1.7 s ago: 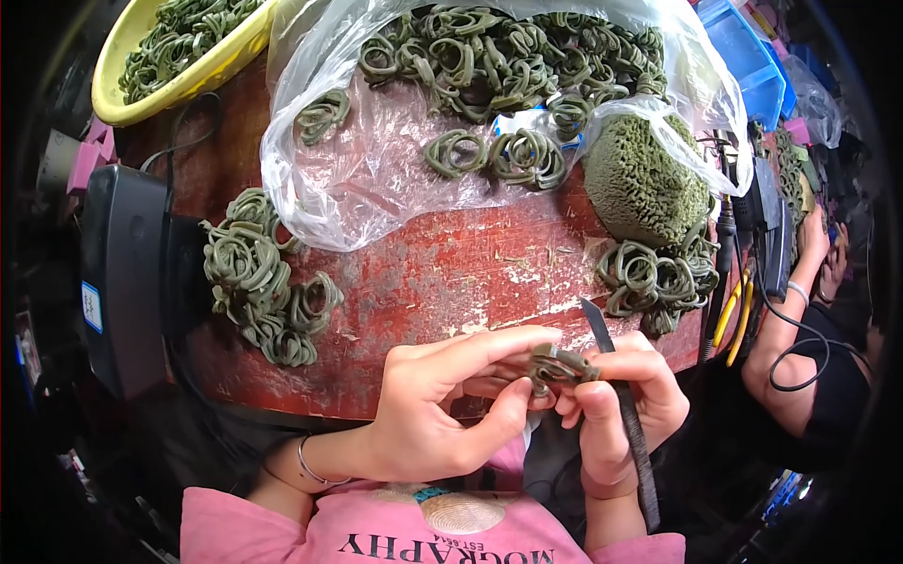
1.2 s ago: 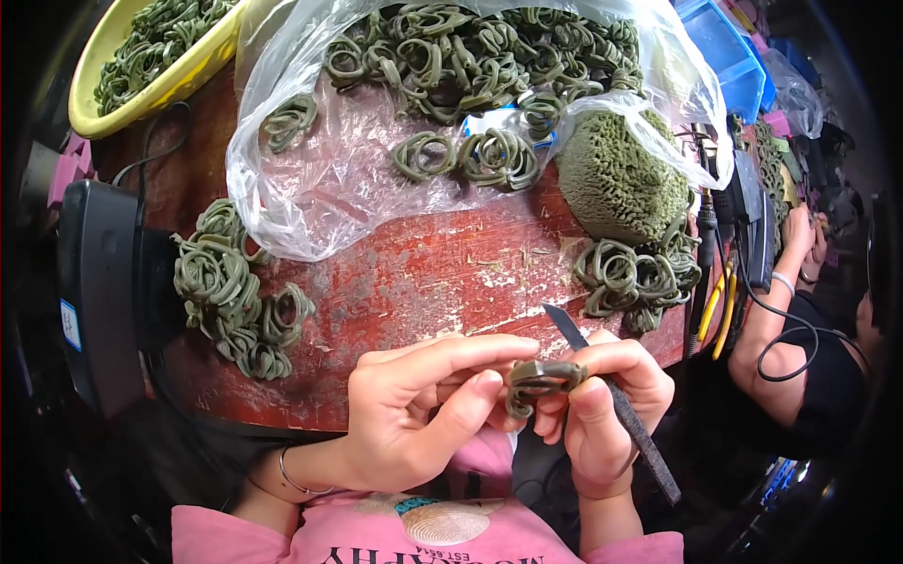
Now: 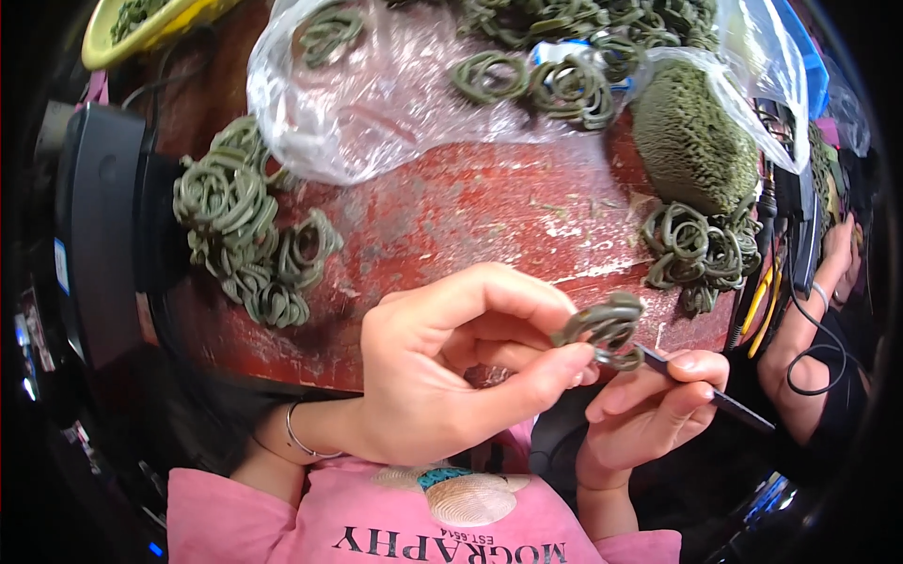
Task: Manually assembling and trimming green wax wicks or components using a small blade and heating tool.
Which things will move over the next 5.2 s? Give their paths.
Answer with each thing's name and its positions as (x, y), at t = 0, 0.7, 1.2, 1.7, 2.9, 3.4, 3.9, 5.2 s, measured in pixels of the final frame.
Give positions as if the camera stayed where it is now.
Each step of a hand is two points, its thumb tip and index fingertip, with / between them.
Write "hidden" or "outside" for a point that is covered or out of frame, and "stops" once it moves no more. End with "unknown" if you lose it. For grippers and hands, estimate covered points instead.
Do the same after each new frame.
green wax ring piece: (604, 329) (614, 343) (606, 342) (601, 340) (590, 352) (591, 349) (598, 352) (612, 346)
small blade with dark wrapped handle: (701, 388) (709, 371) (702, 384) (702, 383) (701, 384) (702, 381) (700, 382) (714, 374)
right hand: (698, 405)/(662, 364) (715, 378)/(672, 355) (717, 404)/(676, 364) (698, 392)/(662, 357) (686, 390)/(632, 369) (686, 395)/(637, 376) (705, 385)/(656, 371) (715, 384)/(659, 357)

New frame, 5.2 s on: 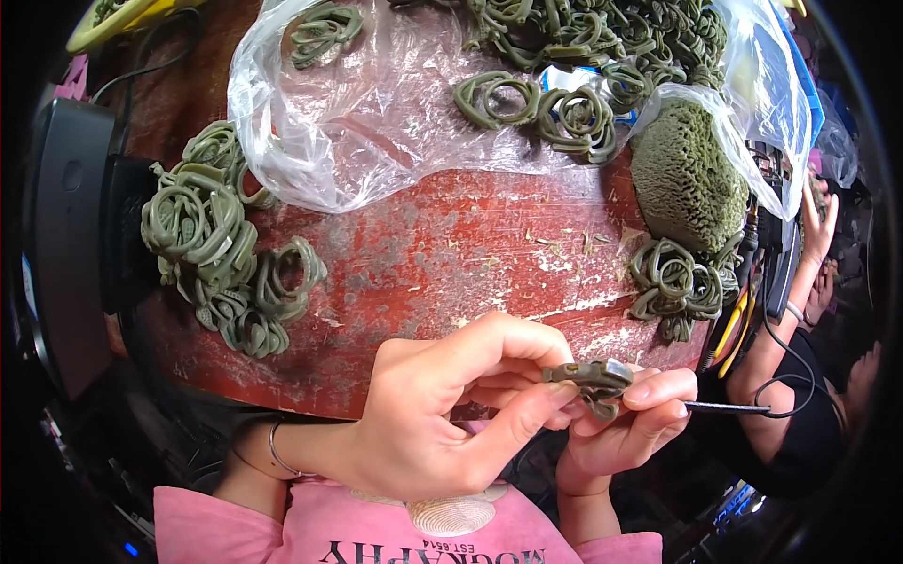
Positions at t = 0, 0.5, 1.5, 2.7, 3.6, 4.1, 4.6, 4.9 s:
green wax ring piece: (593, 382) (585, 413) (579, 392) (596, 382) (528, 357) stops
small blade with dark wrapped handle: (684, 406) (690, 369) (695, 424) (678, 455) (736, 328) (611, 447) stops
black corded heating pen: (749, 234) (749, 234) (749, 234) (749, 234) (784, 260) (594, 398) stops
left hand: (551, 391)/(551, 360) (550, 416)/(563, 389) (554, 401)/(554, 377) (577, 415)/(564, 391) (535, 394)/(498, 387) (549, 382)/(504, 389) (558, 383)/(510, 389) (556, 381)/(508, 390)
right hand: (685, 417)/(634, 386) (680, 373)/(621, 341) (716, 445)/(644, 412) (671, 462)/(657, 410) (770, 273)/(786, 261) (548, 423)/(607, 407) (547, 422)/(602, 405) (546, 422)/(599, 404)

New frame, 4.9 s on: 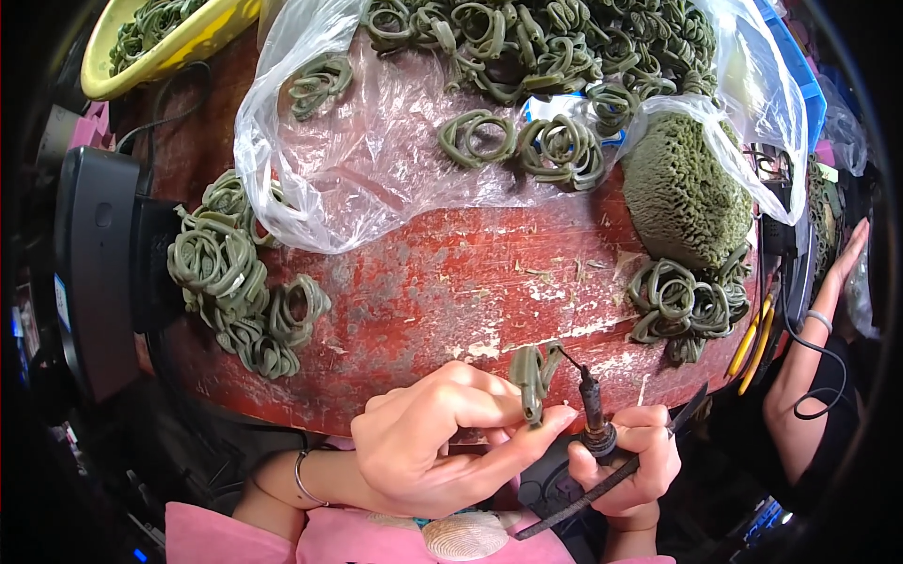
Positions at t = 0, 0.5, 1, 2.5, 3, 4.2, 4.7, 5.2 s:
green wax ring piece: (533, 381) (545, 382) (579, 393) (576, 389) (578, 390) (553, 375) (577, 408) (593, 429)
small blade with dark wrapped handle: (618, 474) (634, 476) (659, 473) (654, 469) (659, 473) (695, 469) (652, 485) (649, 492)
black corded heating pen: (595, 420) (613, 432) (636, 435) (624, 428) (644, 431) (724, 393) (687, 414) (686, 435)
left hand: (556, 406)/(504, 414) (565, 413)/(514, 418) (552, 437)/(551, 399) (545, 424)/(525, 377) (544, 425)/(524, 378) (530, 398)/(504, 381) (554, 454)/(535, 424) (564, 472)/(558, 439)
right hand: (555, 448)/(609, 429) (568, 456)/(627, 434) (590, 463)/(642, 433) (580, 460)/(635, 424) (590, 465)/(642, 428) (682, 425)/(708, 400) (585, 428)/(624, 387) (597, 443)/(614, 441)

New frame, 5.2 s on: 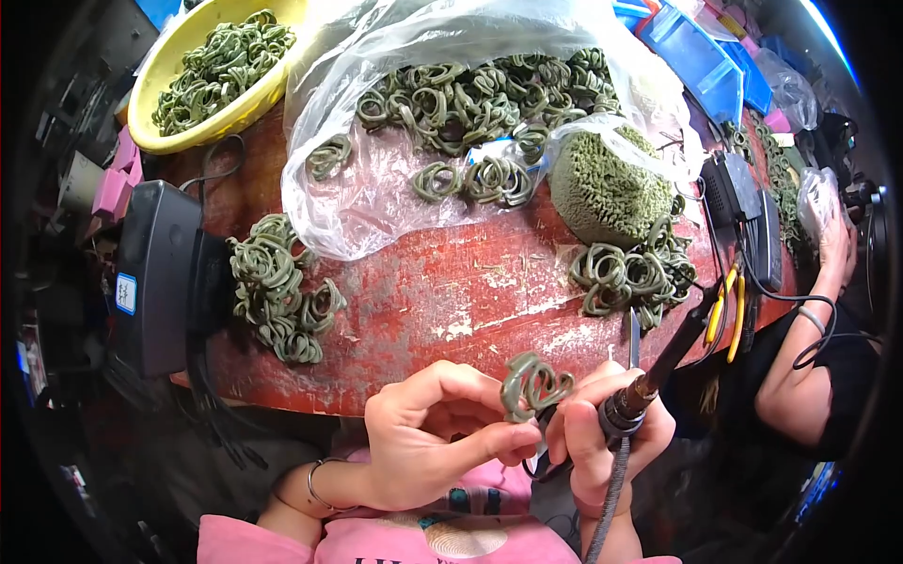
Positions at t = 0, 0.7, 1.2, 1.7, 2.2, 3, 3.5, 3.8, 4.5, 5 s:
green wax ring piece: (535, 388) (527, 385) (503, 365) (494, 325) (488, 327) (506, 328) stops
small blade with dark wrapped handle: (621, 454) (615, 444) (597, 441) (647, 396) (648, 403) (609, 447) stops
black corded heating pen: (642, 389) (632, 374) (599, 359) (636, 301) (640, 299) (581, 385) stops
left hand: (519, 433)/(504, 399) (507, 424)/(497, 390) (497, 394)/(491, 362) (484, 341)/(485, 324) (478, 349)/(476, 328) (497, 350)/(494, 326) stops
right hand: (552, 410)/(570, 407) (546, 399)/(566, 366) (527, 389)/(553, 355) (618, 330)/(642, 337) (624, 331)/(642, 348) (545, 425)/(582, 394) (548, 429)/(585, 395) (548, 430)/(587, 394) (556, 421)/(584, 398) (555, 422)/(585, 400)

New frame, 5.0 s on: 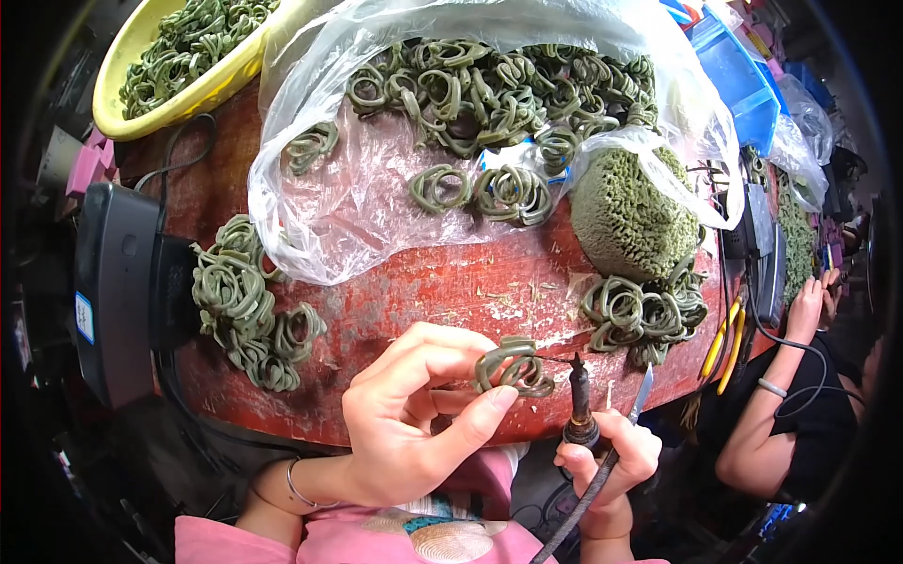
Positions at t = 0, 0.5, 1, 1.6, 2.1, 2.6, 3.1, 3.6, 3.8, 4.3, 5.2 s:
green wax ring piece: (512, 368) (509, 365) (505, 370) (517, 374) (534, 393) (546, 413) (529, 410) (513, 376) (502, 370) stops
small blade with dark wrapped handle: (604, 472) (601, 469) (633, 452) (638, 432) (610, 465) (614, 466) (599, 471) (585, 478) stops
black corded heating pen: (580, 413) (577, 411) (640, 365) (654, 336) (624, 390) (627, 403) (606, 394) (569, 425) (561, 423) stops
left hand: (501, 396)/(499, 364) (499, 394)/(498, 366) (494, 393)/(493, 368) (509, 401)/(502, 368) (501, 409)/(516, 391) (524, 434)/(534, 414) (509, 429)/(523, 371) (502, 399)/(491, 353) (497, 394)/(479, 351) (495, 397)/(474, 357) (488, 402)/(468, 355)
right hand: (550, 449)/(579, 422) (537, 452)/(577, 418) (602, 400)/(628, 390) (629, 369)/(650, 370) (547, 432)/(568, 411) (543, 432)/(564, 422) (539, 424)/(566, 405) (519, 451)/(565, 422) stops

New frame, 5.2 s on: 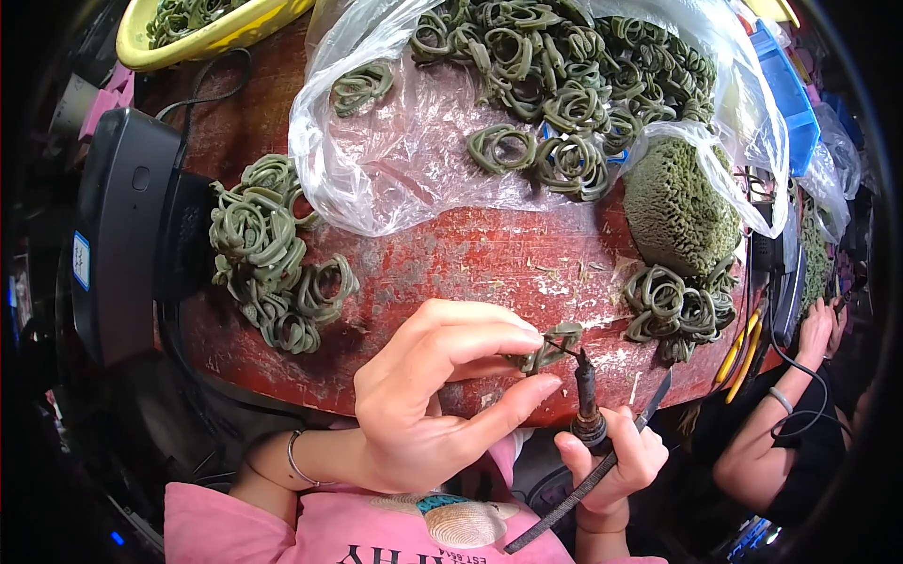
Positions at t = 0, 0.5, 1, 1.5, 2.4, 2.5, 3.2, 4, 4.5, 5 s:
green wax ring piece: (550, 348) (550, 344) (548, 346) (544, 347) (548, 347) (550, 351) (574, 403) (576, 419) (589, 431) (580, 428)
small blade with dark wrapped handle: (600, 471) (600, 469) (601, 469) (598, 469) (609, 474) (612, 476) (625, 478) (626, 493) (647, 491) (648, 490)
black corded heating pen: (587, 410) (587, 409) (587, 409) (585, 410) (607, 418) (615, 417) (660, 409) (675, 440) (687, 427) (688, 420)
left hand: (525, 384)/(519, 331) (524, 382)/(516, 328) (525, 382)/(516, 330) (523, 382)/(515, 327) (524, 383)/(516, 327) (529, 383)/(520, 329) (544, 396)/(537, 361) (539, 382)/(564, 383) (560, 458)/(578, 401) (549, 466)/(569, 396)
right hand: (540, 435)/(589, 417) (541, 435)/(588, 416) (541, 434)/(589, 415) (540, 434)/(588, 416) (550, 444)/(594, 421) (557, 447)/(595, 418) (584, 425)/(591, 393) (585, 434)/(624, 392) (599, 433)/(618, 404) (597, 429)/(615, 401)

